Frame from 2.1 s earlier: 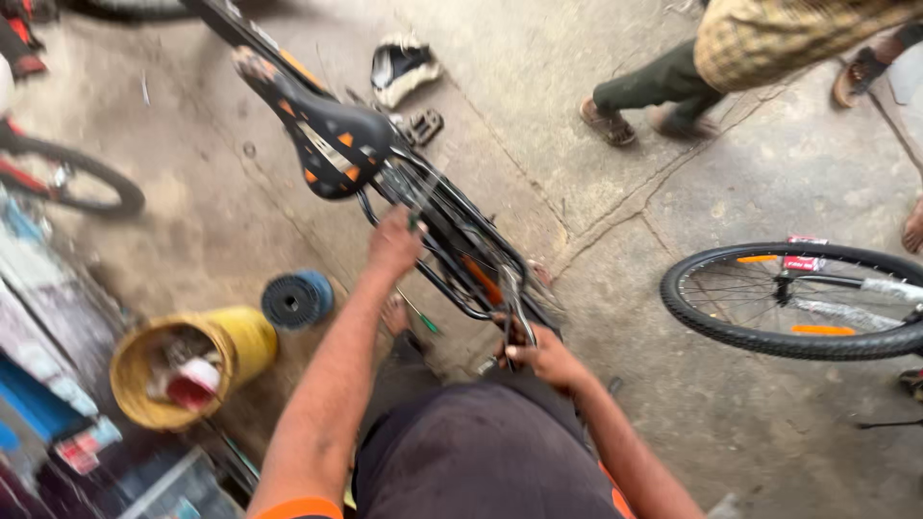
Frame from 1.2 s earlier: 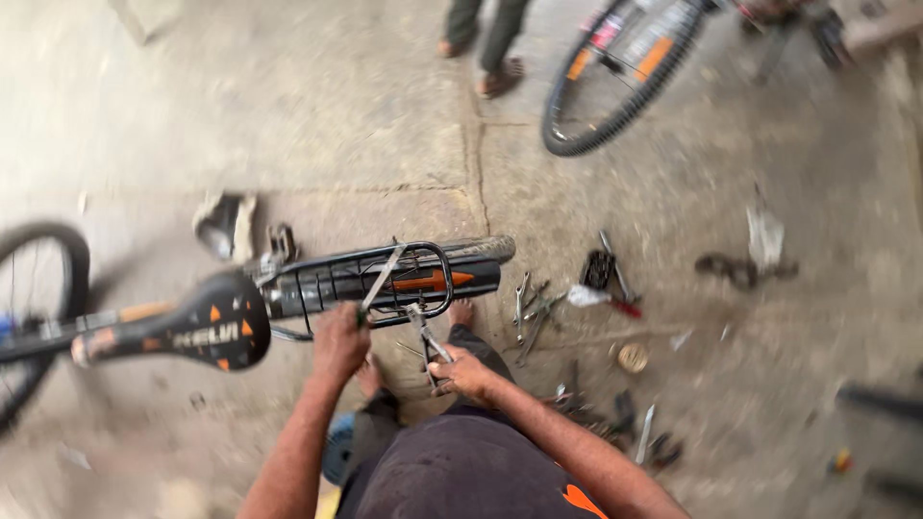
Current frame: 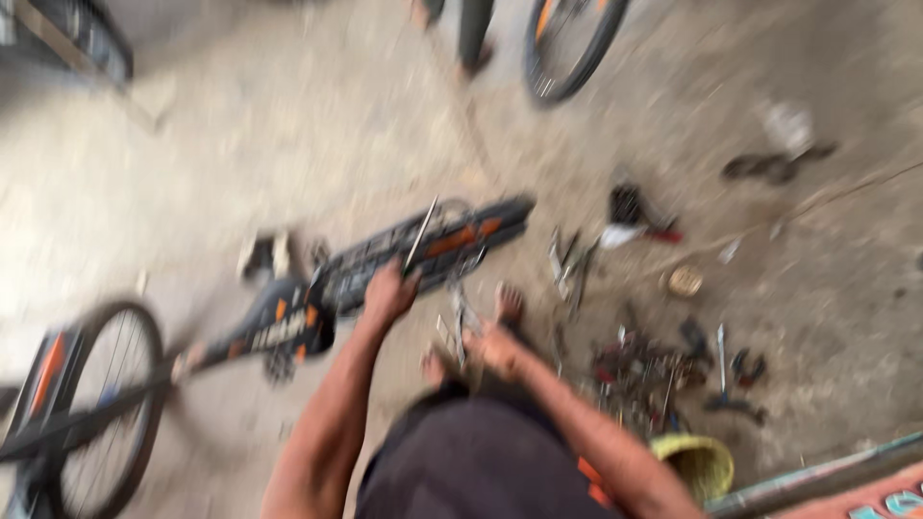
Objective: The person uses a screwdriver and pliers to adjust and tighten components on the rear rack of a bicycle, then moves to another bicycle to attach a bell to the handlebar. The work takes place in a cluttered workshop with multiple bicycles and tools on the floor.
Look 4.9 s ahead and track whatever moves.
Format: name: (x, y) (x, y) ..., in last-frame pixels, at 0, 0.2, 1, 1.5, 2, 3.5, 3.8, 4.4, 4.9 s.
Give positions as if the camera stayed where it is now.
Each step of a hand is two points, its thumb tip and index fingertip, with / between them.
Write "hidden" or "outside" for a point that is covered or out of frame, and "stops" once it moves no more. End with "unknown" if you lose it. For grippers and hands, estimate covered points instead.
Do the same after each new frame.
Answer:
long green-handled screwdriver: (420, 239) (418, 242) (436, 244) (402, 251) (409, 240) (330, 269) (328, 288) (327, 393) (342, 425)
steel pliers: (463, 320) (461, 316) (457, 302) (456, 302) (466, 314) (439, 192) (437, 193) (393, 351) (413, 392)
black and orange bicycle with rear rack: (245, 339) (234, 349) (234, 354) (230, 354) (235, 350) (253, 360) (243, 355) (250, 345) (251, 344)
left hand: (419, 273)/(401, 266) (418, 277)/(404, 275) (423, 271)/(408, 272) (414, 271)/(402, 279) (416, 271)/(404, 276) (356, 272)/(361, 283) (353, 286)/(361, 297) (355, 365)/(359, 356) (370, 398)/(381, 387)
right hand: (462, 339)/(457, 328) (465, 338)/(458, 328) (457, 330)/(448, 315) (456, 329)/(447, 320) (468, 337)/(464, 337) (472, 182)/(433, 176) (461, 189)/(439, 181) (374, 302)/(371, 296) (392, 295)/(386, 298)

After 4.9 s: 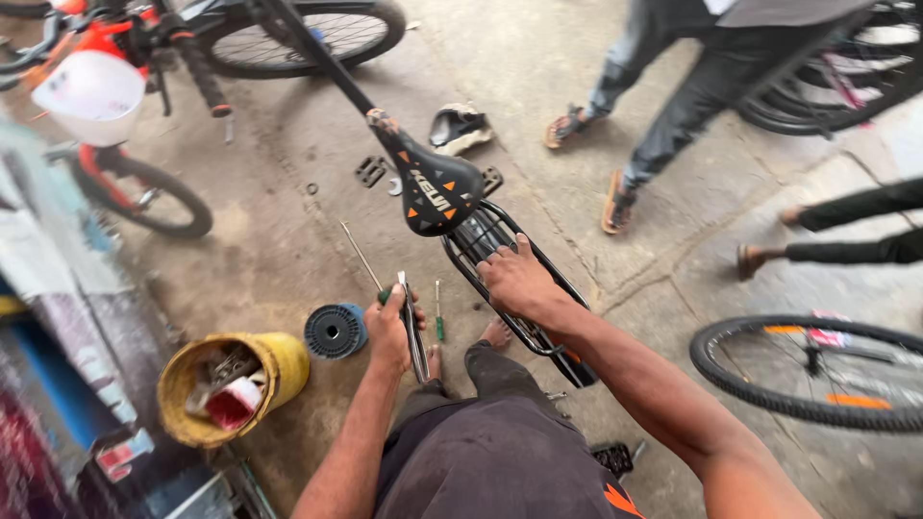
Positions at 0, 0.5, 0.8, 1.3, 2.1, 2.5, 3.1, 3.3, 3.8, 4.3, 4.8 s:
long green-handled screwdriver: (368, 268) (473, 279) (596, 396) (701, 432) (911, 294) outside outside outside outside outside outside
steel pliers: (411, 324) (460, 344) hidden hidden (863, 352) outside outside outside outside outside outside
black and orange bicycle with rear rack: (411, 159) (447, 162) stops
left hand: (398, 286)/(408, 292) (490, 319)/(481, 312) (561, 425)/(562, 400) (678, 453)/(671, 425) (910, 338)/(889, 331) outside outside outside outside outside outside
right hand: (495, 281)/(489, 274) (591, 436)/(599, 419) (621, 470)/(631, 451) (769, 510)/(778, 489) (922, 427)/(922, 414) outside outside outside outside outside outside

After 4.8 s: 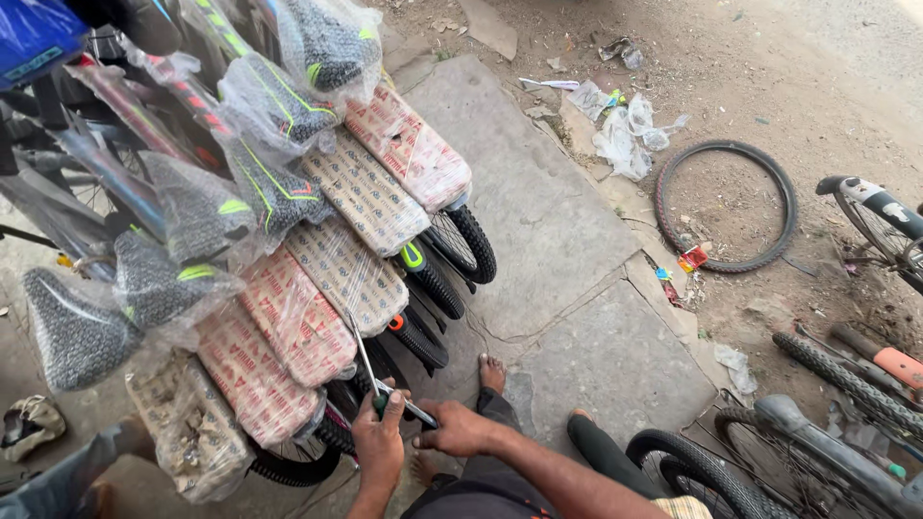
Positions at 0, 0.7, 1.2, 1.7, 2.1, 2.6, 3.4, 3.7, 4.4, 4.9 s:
long green-handled screwdriver: (371, 375) outside outside outside outside outside outside outside outside outside
steel pliers: (410, 408) outside outside outside outside outside outside outside outside outside
left hand: (397, 392)/(394, 382) outside outside outside outside outside outside outside outside outside
right hand: (417, 445)/(415, 416) outside outside outside outside outside outside outside outside outside

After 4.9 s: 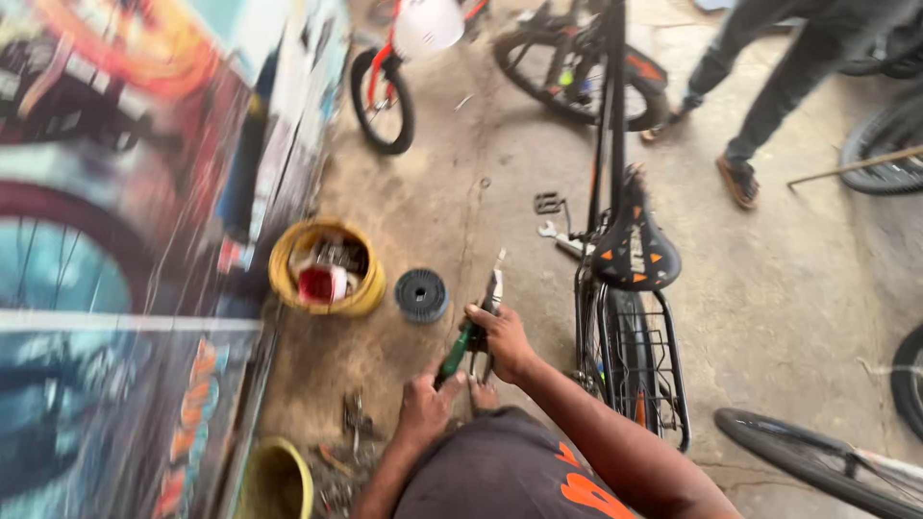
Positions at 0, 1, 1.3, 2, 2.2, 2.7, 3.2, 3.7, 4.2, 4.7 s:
long green-handled screwdriver: (469, 326) (623, 255) (654, 193) (697, 199) (675, 143) outside outside outside hidden hidden
steel pliers: (489, 314) (631, 266) (654, 206) (698, 211) (687, 149) outside outside outside outside outside
black and orange bicycle with rear rack: (617, 209) (617, 209) (606, 197) (633, 172) (636, 163) (612, 184) (626, 173) (639, 181) (637, 155) (629, 134)
left hand: (461, 373)/(452, 358) (518, 91)/(527, 112) (552, 28)/(565, 67) outside outside (518, 6)/(513, 2) outside outside outside outside
right hand: (472, 306)/(468, 313) (622, 245)/(628, 241) (644, 184)/(655, 183) (690, 189)/(700, 192) (691, 133)/(703, 135) outside outside outside outside outside

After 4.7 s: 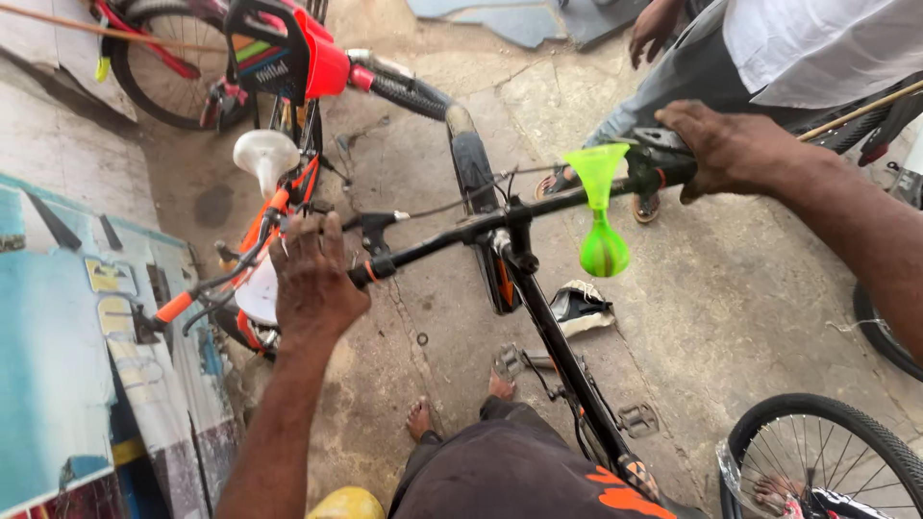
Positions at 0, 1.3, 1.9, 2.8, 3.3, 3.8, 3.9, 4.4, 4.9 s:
long green-handled screwdriver: hidden (755, 393) (690, 416) (584, 411) (429, 518) outside outside outside outside
steel pliers: (659, 141) (757, 406) (684, 427) (590, 418) outside outside outside outside outside
black and orange bicycle with rear rack: (577, 375) (598, 339) (592, 307) (595, 238) (600, 250) (604, 264) stops
left hand: (360, 277)/(330, 213) (420, 99)/(398, 63) (446, 43)/(417, 8) outside unknown
right hand: (691, 203)/(671, 116) (712, 395)/(727, 401) (659, 407)/(676, 421) (571, 391)/(579, 396) (440, 502)/(441, 507) outside outside outside outside

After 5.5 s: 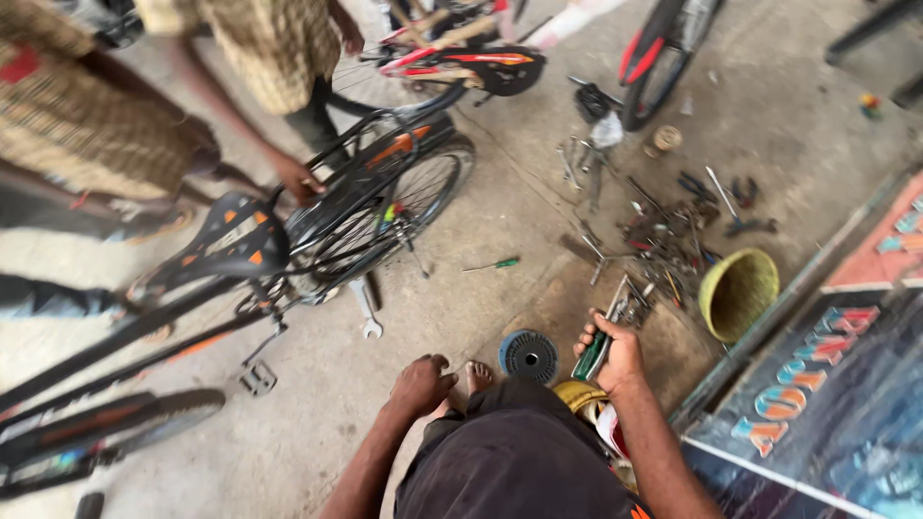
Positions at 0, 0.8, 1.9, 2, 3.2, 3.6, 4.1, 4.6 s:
long green-handled screwdriver: (603, 329) (646, 223) (716, 261) (712, 223) (756, 192) (758, 183) (718, 185) (731, 179)
steel pliers: (611, 329) (656, 218) hidden hidden (766, 202) (765, 196) (730, 187) (743, 182)
left hand: (454, 377)/(445, 366) (486, 295)/(474, 289) (489, 256)/(476, 260) (486, 268)/(476, 274) (598, 300)/(581, 303) (599, 308)/(583, 311) (596, 326)/(579, 332) (550, 293)/(527, 294)
right hand: (600, 316)/(594, 313) (644, 215)/(639, 219) (723, 237)/(713, 238) (717, 199)/(711, 203) (757, 167)/(748, 174) (753, 167)/(745, 173) (714, 172)/(707, 176) (727, 162)/(722, 168)

